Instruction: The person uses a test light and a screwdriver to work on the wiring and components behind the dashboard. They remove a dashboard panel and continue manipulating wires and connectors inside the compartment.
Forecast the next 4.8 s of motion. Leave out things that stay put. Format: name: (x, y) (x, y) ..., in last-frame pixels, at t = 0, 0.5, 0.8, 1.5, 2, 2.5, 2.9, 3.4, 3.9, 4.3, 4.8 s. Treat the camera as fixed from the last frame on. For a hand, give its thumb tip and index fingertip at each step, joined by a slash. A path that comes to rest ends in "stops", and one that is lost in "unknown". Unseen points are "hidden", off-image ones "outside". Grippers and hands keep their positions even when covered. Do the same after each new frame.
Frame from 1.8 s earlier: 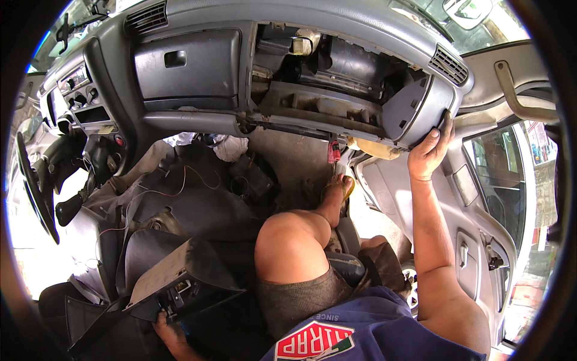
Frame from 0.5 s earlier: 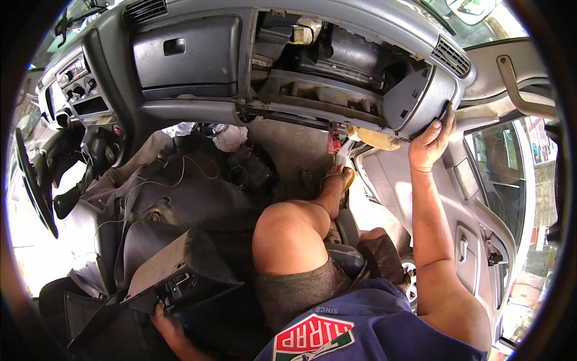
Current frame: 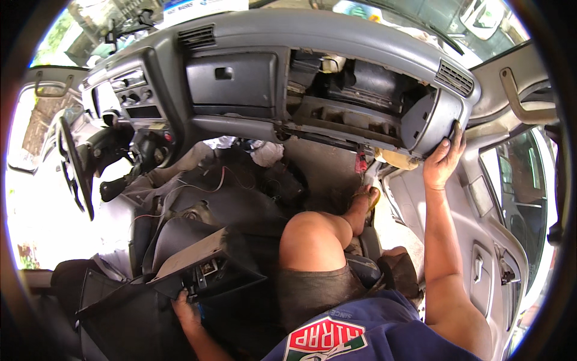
gray compartment lid with latch: (231, 81) (231, 81) (231, 81) (230, 112) (218, 118) (220, 118) (229, 80) stops
left hand: (186, 291)/(178, 281) (192, 293)/(182, 287) (171, 292)/(152, 286) (198, 79)/(201, 86) (209, 116)/(210, 114) (218, 118)/(216, 111) (265, 99)/(231, 74) (261, 306)/(254, 297) (280, 328)/(265, 320) (296, 334)/(278, 327) (299, 332)/(275, 325)
right hand: (446, 139)/(457, 123) (441, 139)/(451, 121) (444, 120)/(461, 98) (421, 86)/(433, 54) (421, 86)/(432, 52) (421, 86)/(432, 52) (529, 128)/(546, 114) unknown

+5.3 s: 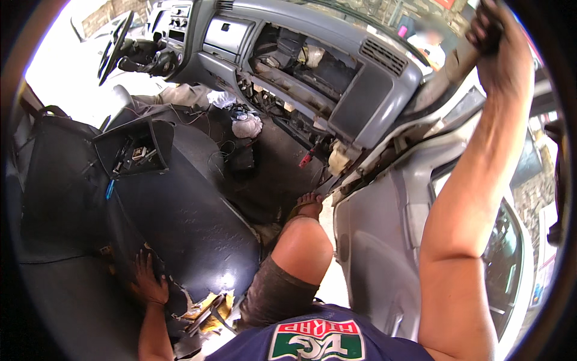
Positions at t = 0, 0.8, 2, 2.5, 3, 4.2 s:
left hand: (161, 276)/(144, 256) (134, 235)/(125, 232) (133, 231)/(121, 228) (125, 221)/(121, 225) (111, 202)/(104, 202) (100, 197)/(97, 209)

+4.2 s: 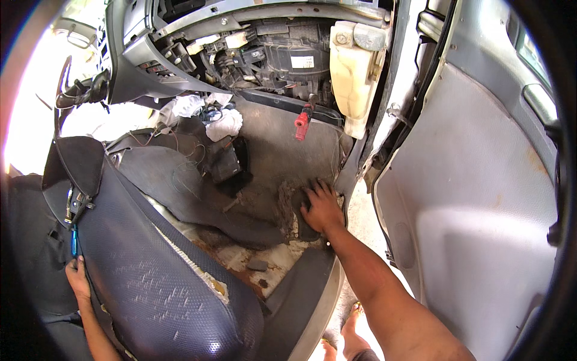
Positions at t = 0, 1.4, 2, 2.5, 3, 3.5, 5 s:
right hand: (303, 206)/(306, 186) (305, 205)/(310, 186) (312, 206)/(312, 187) (310, 209)/(313, 189) (304, 208)/(308, 189) (301, 208)/(307, 188) (316, 207)/(321, 189)

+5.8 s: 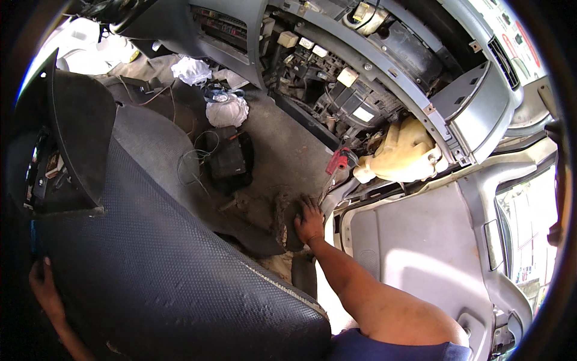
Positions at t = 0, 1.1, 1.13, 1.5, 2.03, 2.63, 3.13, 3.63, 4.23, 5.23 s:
dark plastic dashboard storage bin: (68, 140) (68, 140) (68, 140) (57, 148) outside (429, 44) (410, 35) stops
small cube relay: hidden hidden hidden hidden hidden hidden hidden hidden (326, 75) (186, 94)
right hand: (297, 218)/(301, 199) (284, 220)/(291, 203) (284, 221)/(291, 204) (284, 217)/(292, 202) (281, 218)/(289, 201) (282, 218)/(288, 201) (283, 218)/(290, 200) (285, 218)/(291, 201) (284, 217)/(291, 201) (298, 216)/(302, 199)

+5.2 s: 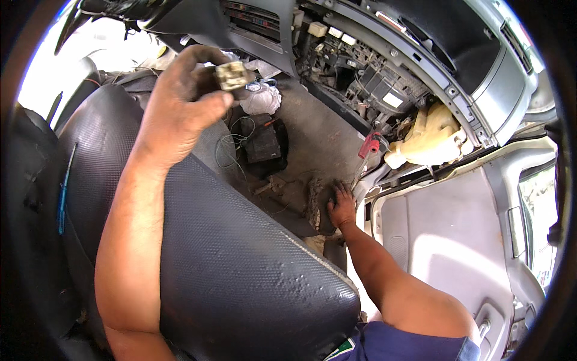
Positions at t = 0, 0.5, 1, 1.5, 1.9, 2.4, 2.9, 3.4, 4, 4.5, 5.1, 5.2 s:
small cube relay: (232, 76) (236, 89) (228, 86) (179, 69) (99, 160) (95, 216) (101, 267) stops
test light with orange tip: (255, 131) (255, 131) (255, 131) (255, 131) (255, 131) (255, 131) (262, 121) (334, 112) (371, 107) (375, 102) (377, 104) (378, 106)
left hand: (228, 99)/(229, 66) (243, 108)/(234, 76) (229, 101)/(226, 78) (181, 78)/(176, 66) (115, 155)/(103, 145) (131, 237)/(102, 182) (222, 140)/(226, 124) (249, 146)/(244, 120) (250, 150)/(247, 123) stops
right hand: (330, 202)/(335, 185) (329, 202)/(332, 184) (327, 203)/(331, 186) (325, 204)/(331, 186) (321, 205)/(327, 188) (314, 171)/(318, 164) (241, 131)/(256, 124) (341, 101)/(366, 77) (376, 86)/(367, 84) (378, 82)/(369, 81) (384, 90)/(373, 84) (385, 91)/(375, 83)

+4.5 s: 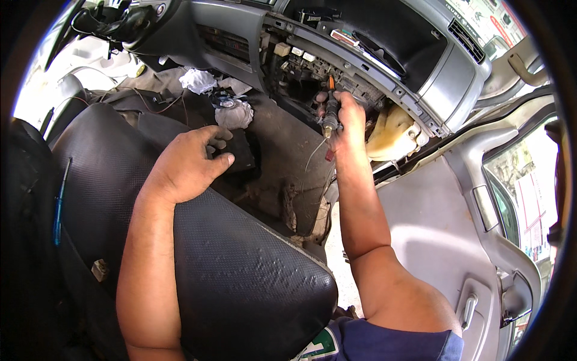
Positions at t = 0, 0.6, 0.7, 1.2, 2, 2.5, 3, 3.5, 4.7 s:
right hand: (337, 92)/(328, 91) (342, 98)/(332, 94) (343, 99)/(334, 92) (344, 102)/(337, 88) (336, 96)/(330, 93) stops

